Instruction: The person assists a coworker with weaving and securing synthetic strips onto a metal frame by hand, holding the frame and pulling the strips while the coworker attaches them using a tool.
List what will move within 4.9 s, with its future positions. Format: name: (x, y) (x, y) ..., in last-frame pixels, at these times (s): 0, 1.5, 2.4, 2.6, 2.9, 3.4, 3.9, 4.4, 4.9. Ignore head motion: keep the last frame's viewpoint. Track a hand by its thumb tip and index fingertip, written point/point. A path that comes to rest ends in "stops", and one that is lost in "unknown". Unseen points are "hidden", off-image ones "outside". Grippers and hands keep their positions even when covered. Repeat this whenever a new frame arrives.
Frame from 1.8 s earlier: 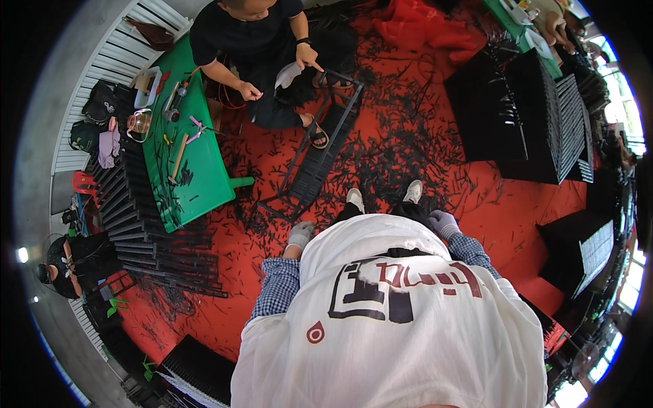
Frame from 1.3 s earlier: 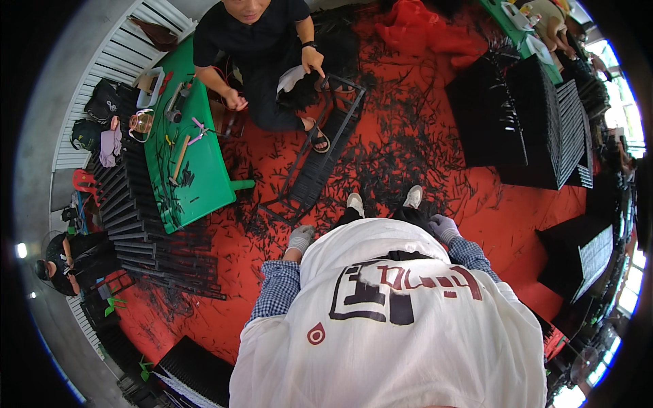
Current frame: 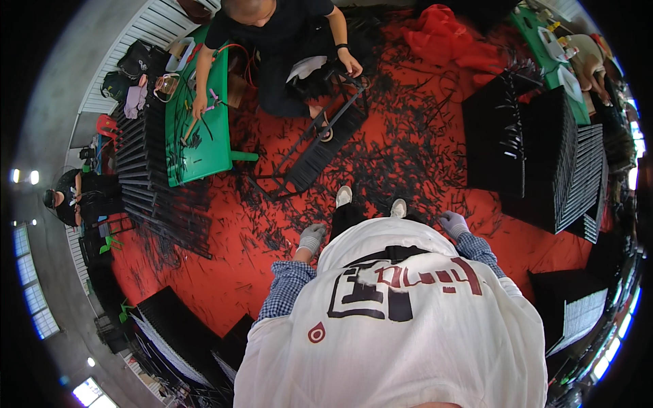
left hand: (322, 226)/(325, 223) (343, 235)/(345, 231) (342, 242)/(344, 238) (344, 244)/(345, 241) (343, 247)/(344, 243) (344, 242)/(345, 238) (344, 241)/(347, 237) (342, 244)/(344, 241) (341, 248)/(343, 244)
right hand: (441, 216)/(443, 214) (458, 223)/(458, 221) (456, 225)/(457, 223) (456, 223)/(457, 221) (456, 218)/(456, 216) (457, 221)/(458, 220) (457, 227)/(458, 225) (454, 225)/(455, 223) (452, 220)/(453, 217)

